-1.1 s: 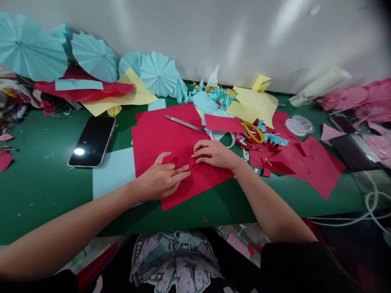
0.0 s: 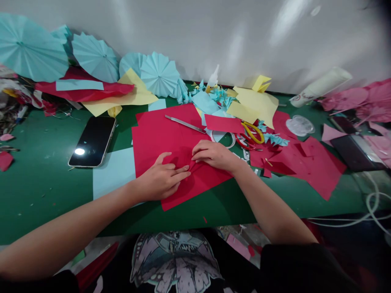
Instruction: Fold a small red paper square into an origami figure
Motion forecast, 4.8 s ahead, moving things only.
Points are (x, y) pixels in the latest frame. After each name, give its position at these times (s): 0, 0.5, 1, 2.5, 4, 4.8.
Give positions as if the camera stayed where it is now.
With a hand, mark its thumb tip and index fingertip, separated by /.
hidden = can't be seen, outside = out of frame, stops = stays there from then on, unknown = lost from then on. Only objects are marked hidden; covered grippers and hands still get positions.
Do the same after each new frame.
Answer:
right hand: (195, 158)/(193, 162) (192, 156)/(192, 158) (189, 156)/(192, 156) (188, 151)/(195, 150) (199, 157)/(195, 165) (200, 165)/(195, 168)

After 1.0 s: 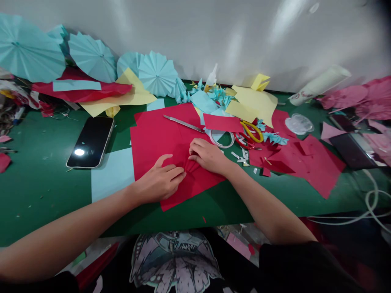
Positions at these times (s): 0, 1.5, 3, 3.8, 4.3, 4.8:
left hand: (178, 179)/(186, 176) (184, 186)/(189, 181) (180, 181)/(189, 173) (180, 183)/(186, 177) (180, 184)/(184, 180) (180, 179)/(181, 177)
right hand: (188, 156)/(191, 156) (187, 150)/(194, 149) (198, 156)/(193, 165) (199, 165)/(194, 167) (193, 161)/(191, 155) (191, 163)/(187, 157)

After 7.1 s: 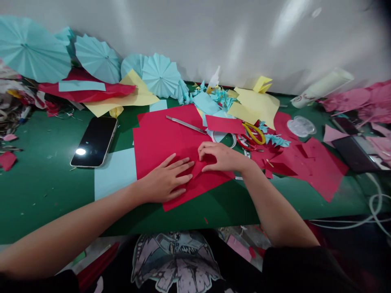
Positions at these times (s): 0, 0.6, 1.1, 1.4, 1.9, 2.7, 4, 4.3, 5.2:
left hand: (186, 190)/(192, 179) (188, 192)/(191, 175) (188, 190)/(192, 175) (186, 190)/(197, 173) (187, 189)/(196, 173) (177, 189)/(195, 182) (182, 194)/(191, 187) stops
right hand: (201, 170)/(202, 163) (200, 168)/(202, 163) (196, 163)/(200, 163) (194, 162)/(200, 164) (195, 161)/(201, 162) (194, 160)/(200, 161) (194, 161)/(200, 161) (195, 161)/(201, 161) (194, 166)/(201, 161)

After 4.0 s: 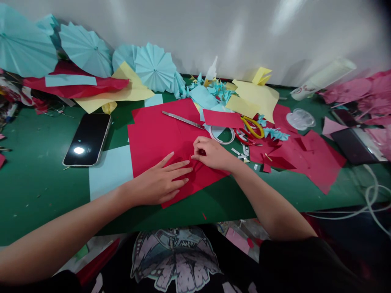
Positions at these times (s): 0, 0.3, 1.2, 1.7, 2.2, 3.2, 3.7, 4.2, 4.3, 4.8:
right hand: (192, 157)/(198, 157) (192, 157)/(199, 157) (191, 162)/(198, 156) (199, 151)/(203, 151) (187, 166)/(192, 156) (189, 156)/(195, 149) (195, 156)/(199, 149) (189, 161)/(191, 157) (190, 158)/(192, 155) (190, 160)/(190, 162)

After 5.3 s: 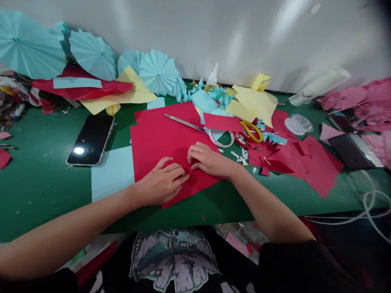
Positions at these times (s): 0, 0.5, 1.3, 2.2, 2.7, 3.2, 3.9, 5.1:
left hand: (182, 186)/(190, 177) (181, 182)/(189, 178) (183, 186)/(184, 182) (184, 187)/(188, 177) (183, 188)/(188, 179) (179, 187)/(185, 180) (180, 188)/(184, 179) (182, 179)/(186, 177)
right hand: (190, 166)/(192, 165) (193, 163)/(192, 168) (194, 164)/(190, 172) (196, 167)/(191, 173) (195, 168)/(191, 174) (195, 167)/(191, 173) (195, 167)/(191, 173) (197, 164)/(196, 172)

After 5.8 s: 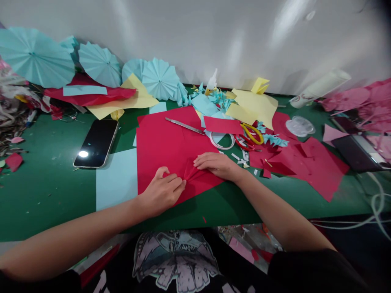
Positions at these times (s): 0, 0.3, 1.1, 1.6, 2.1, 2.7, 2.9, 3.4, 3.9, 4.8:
small folded red origami paper: (190, 171) (190, 171) (191, 170) (191, 170) (192, 169) (192, 167) (192, 162) (192, 161) (193, 164) (185, 157)
left hand: (181, 185)/(184, 183) (185, 192)/(180, 192) (185, 192)/(189, 179) (185, 194)/(189, 178) (187, 194)/(191, 175) (186, 190)/(192, 175) (184, 187)/(192, 173) (181, 187)/(196, 175) (184, 191)/(198, 180) (181, 186)/(190, 173)
right hand: (202, 166)/(199, 173) (202, 166)/(199, 173) (202, 169)/(194, 173) (206, 167)/(195, 170) (199, 166)/(198, 167) (190, 161)/(195, 162) (192, 157)/(198, 159) (196, 155)/(200, 157) (193, 156)/(198, 160) (194, 160)/(193, 153)

